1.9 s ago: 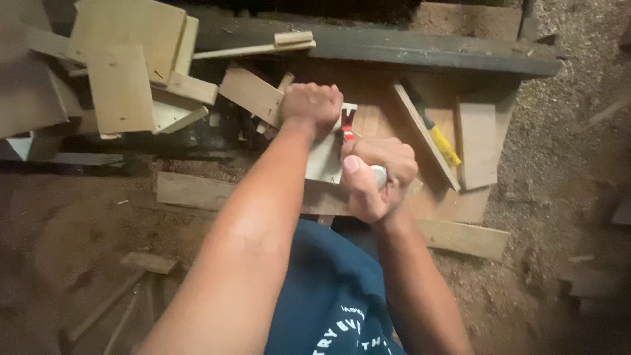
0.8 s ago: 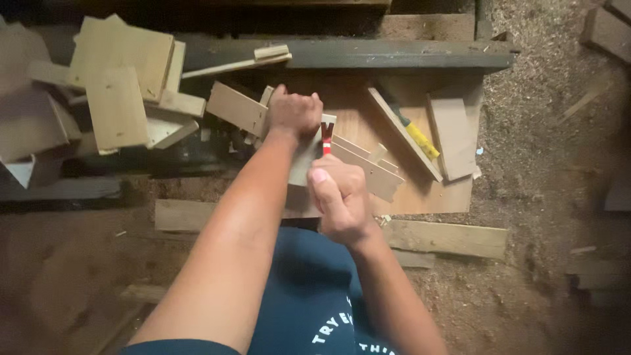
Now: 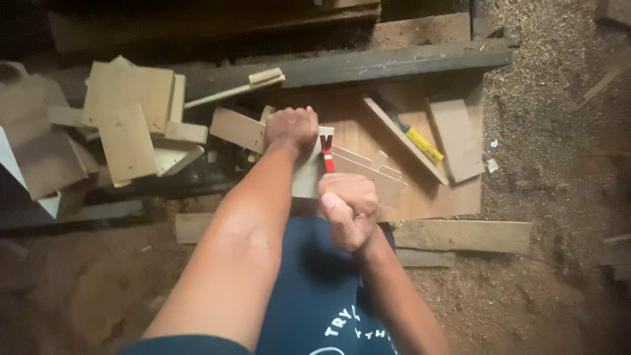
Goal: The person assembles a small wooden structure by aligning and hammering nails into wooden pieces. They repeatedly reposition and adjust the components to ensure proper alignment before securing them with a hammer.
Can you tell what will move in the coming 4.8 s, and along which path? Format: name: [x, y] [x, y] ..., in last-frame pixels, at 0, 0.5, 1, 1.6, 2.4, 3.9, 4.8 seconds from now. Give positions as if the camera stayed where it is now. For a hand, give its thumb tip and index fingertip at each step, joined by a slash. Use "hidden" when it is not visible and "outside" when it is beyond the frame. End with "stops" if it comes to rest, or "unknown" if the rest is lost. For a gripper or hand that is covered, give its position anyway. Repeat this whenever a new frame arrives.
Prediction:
red claw hammer: [328, 161] [325, 181] [306, 189] [335, 233] [350, 151] [331, 169] [331, 169]
square wooden panel with one white face: [309, 170] [310, 167] [310, 158] [294, 156] [264, 177] [220, 182] [254, 178]
narrow wooden board with one white face: [405, 140] [405, 140] [405, 140] [405, 140] [405, 140] [290, 167] [286, 172]
left hand: [310, 108]/[303, 126] [310, 105]/[304, 118] [312, 99]/[304, 121] [281, 137]/[271, 133] [245, 195]/[259, 182] [226, 195]/[237, 213] [240, 197]/[253, 200]
right hand: [327, 200]/[338, 212] [325, 203]/[337, 213] [362, 98]/[369, 133] [413, 228]/[398, 209] [378, 161]/[385, 153] [321, 196]/[329, 178] [317, 182]/[315, 172]

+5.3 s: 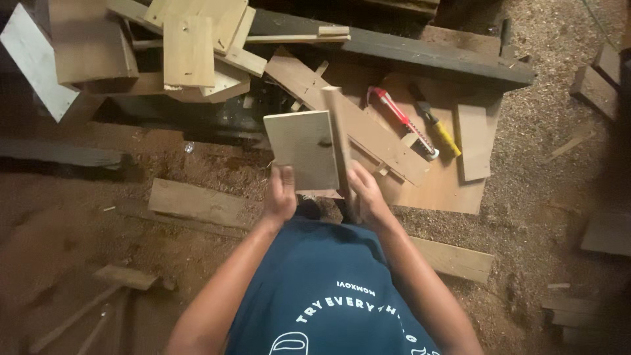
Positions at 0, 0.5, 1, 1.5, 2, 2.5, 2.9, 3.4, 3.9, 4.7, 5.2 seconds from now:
square wooden panel with one white face: [302, 150] [351, 137] [369, 120] [366, 137] [358, 147] [355, 142] [356, 146] [356, 136] [348, 138] [314, 175] [289, 203]
narrow wooden board with one white face: [339, 143] [410, 145] [432, 154] [432, 146] [369, 115] [358, 102] [360, 108] [364, 102] [366, 98] [327, 136] [306, 173]
left hand: [285, 171]/[290, 157] [317, 148]/[324, 145] [345, 131]/[351, 135] [339, 158]/[342, 152] [343, 151]/[333, 161] [340, 147]/[337, 159] [341, 147]/[337, 163] [340, 147]/[306, 131] [322, 138]/[326, 71] [295, 172]/[293, 177] [276, 202]/[276, 196]
right hand: [346, 175]/[337, 170] [413, 164]/[406, 151] [427, 174]/[429, 158] [423, 173]/[432, 154] [399, 137]/[395, 122] [392, 134]/[394, 122] [393, 136]/[390, 125] [394, 133]/[389, 121] [383, 140]/[385, 123] [356, 178]/[361, 161] [334, 202]/[340, 190]

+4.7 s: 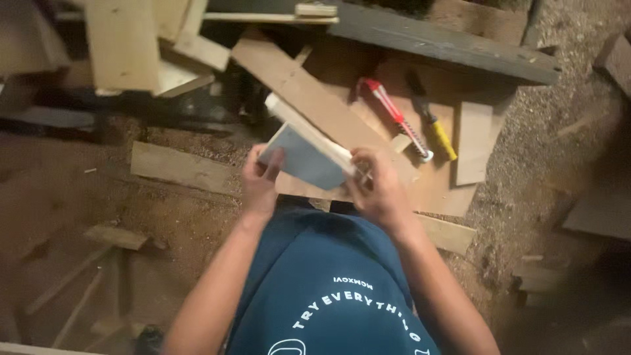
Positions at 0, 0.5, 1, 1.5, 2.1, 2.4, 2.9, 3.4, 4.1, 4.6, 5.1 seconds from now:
square wooden panel with one white face: [304, 159] [273, 190] [244, 186] [272, 168] [260, 171] [254, 171] [272, 156] [280, 137] [286, 134] [284, 127] [291, 125]
narrow wooden board with one white face: [314, 136] [291, 167] [310, 163] [324, 174] [320, 184] [320, 184] [320, 184] [320, 184] [318, 147] [323, 133] [327, 153]
long wooden assembly with crosspieces: [320, 108] [320, 108] [320, 108] [320, 108] [323, 124] [327, 140] [398, 33] [436, 81] stops
left hand: [280, 156]/[280, 158] [257, 191]/[259, 179] [238, 200]/[240, 191] [268, 206]/[284, 190] [258, 196]/[271, 185] [254, 203]/[263, 184] [273, 188]/[283, 174] [286, 167]/[296, 154] [273, 130]/[271, 134] [268, 123]/[269, 123] [277, 121]/[275, 116]
right hand: [350, 175]/[358, 158] [324, 191]/[332, 178] [336, 180]/[339, 172] [339, 186]/[340, 180] [342, 162]/[366, 135] [357, 163]/[369, 134] [410, 87]/[446, 54] [350, 127]/[352, 112] [326, 166]/[333, 153] [328, 161]/[335, 143] [325, 165]/[328, 146]

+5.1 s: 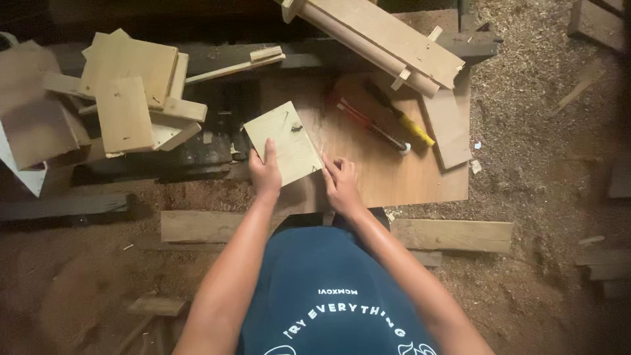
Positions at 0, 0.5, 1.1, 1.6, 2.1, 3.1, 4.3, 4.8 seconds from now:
red claw hammer: [369, 123] [369, 123] [369, 123] [369, 123] [369, 123] [369, 123] [369, 123] [358, 114]
square wooden panel with one white face: [284, 143] [286, 145] [295, 156] [294, 156] [299, 157] stops
narrow wooden board with one white face: [321, 158] [322, 164] [315, 145] stops
left hand: [270, 140]/[268, 139] [274, 140]/[268, 141] [284, 157]/[280, 157] [284, 155]/[279, 156] [286, 156]/[283, 156] stops
right hand: [324, 172]/[323, 155] [326, 199]/[329, 170] [334, 200]/[335, 176] [365, 203]/[363, 191] [340, 207]/[340, 186] [355, 206]/[343, 189] [335, 199]/[337, 174] [371, 140]/[379, 113]

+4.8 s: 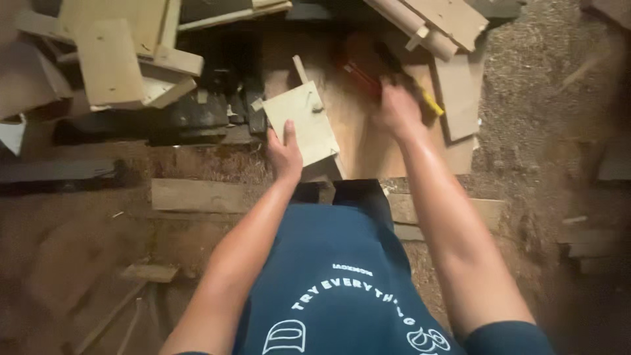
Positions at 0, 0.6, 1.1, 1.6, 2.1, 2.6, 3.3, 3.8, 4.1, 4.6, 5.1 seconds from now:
red claw hammer: [365, 81] [352, 114] [347, 114] [349, 111] [341, 119] [364, 95] [346, 106] [370, 99] [348, 107] [364, 114] [372, 183]
left hand: [290, 124]/[284, 124] [294, 119]/[289, 124] [293, 118]/[290, 124] [292, 120]/[292, 125] [293, 118]/[290, 122] [291, 119]/[290, 120] [291, 123]/[292, 117] [294, 119]/[289, 125] [284, 120]/[284, 117] [291, 119]/[287, 124] [304, 124]/[292, 122]
right hand: [375, 112]/[385, 83] [349, 128]/[354, 137] [344, 128]/[350, 135] [344, 128]/[345, 126] [341, 119]/[346, 127] [363, 113]/[364, 118] [349, 119]/[358, 133] [360, 120]/[362, 129] [345, 112]/[355, 129] [358, 128]/[360, 146] [376, 193]/[375, 215]

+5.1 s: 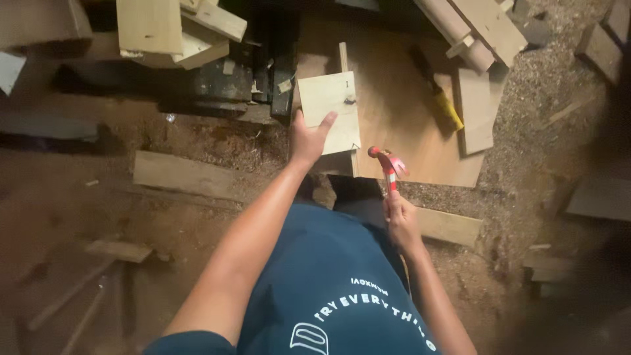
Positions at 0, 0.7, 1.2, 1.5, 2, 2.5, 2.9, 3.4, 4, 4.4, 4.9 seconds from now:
red claw hammer: [391, 182] [387, 175] [380, 169] [379, 168] [403, 184] [376, 165] [383, 155] [414, 165] [406, 159] [394, 151] [395, 127]
square wooden panel with one white face: [329, 113] [328, 107] [334, 104] [333, 103] [332, 103] [331, 103] [332, 98] [333, 97] [329, 102] [331, 100] [358, 110]
narrow wooden board with one white face: [352, 110] [352, 110] [352, 110] [352, 110] [352, 110] [352, 110] [352, 110] [352, 110] [352, 110] [354, 101] [373, 121]
left hand: [335, 113]/[319, 109] [335, 108]/[321, 104] [340, 104]/[325, 99] [339, 103]/[323, 99] [336, 103]/[321, 99] [336, 104]/[321, 101] [336, 102]/[322, 98] [336, 102]/[324, 98] [333, 103]/[320, 97] [325, 96]/[324, 103] [349, 101]/[371, 109]
right hand: [394, 192]/[388, 214] [386, 189]/[379, 203] [383, 188]/[372, 201] [382, 185]/[372, 199] [395, 186]/[380, 194] [380, 175]/[377, 190] [384, 172]/[380, 194] [403, 176]/[385, 179] [398, 170]/[389, 190] [394, 162]/[388, 184] [389, 137]/[397, 141]

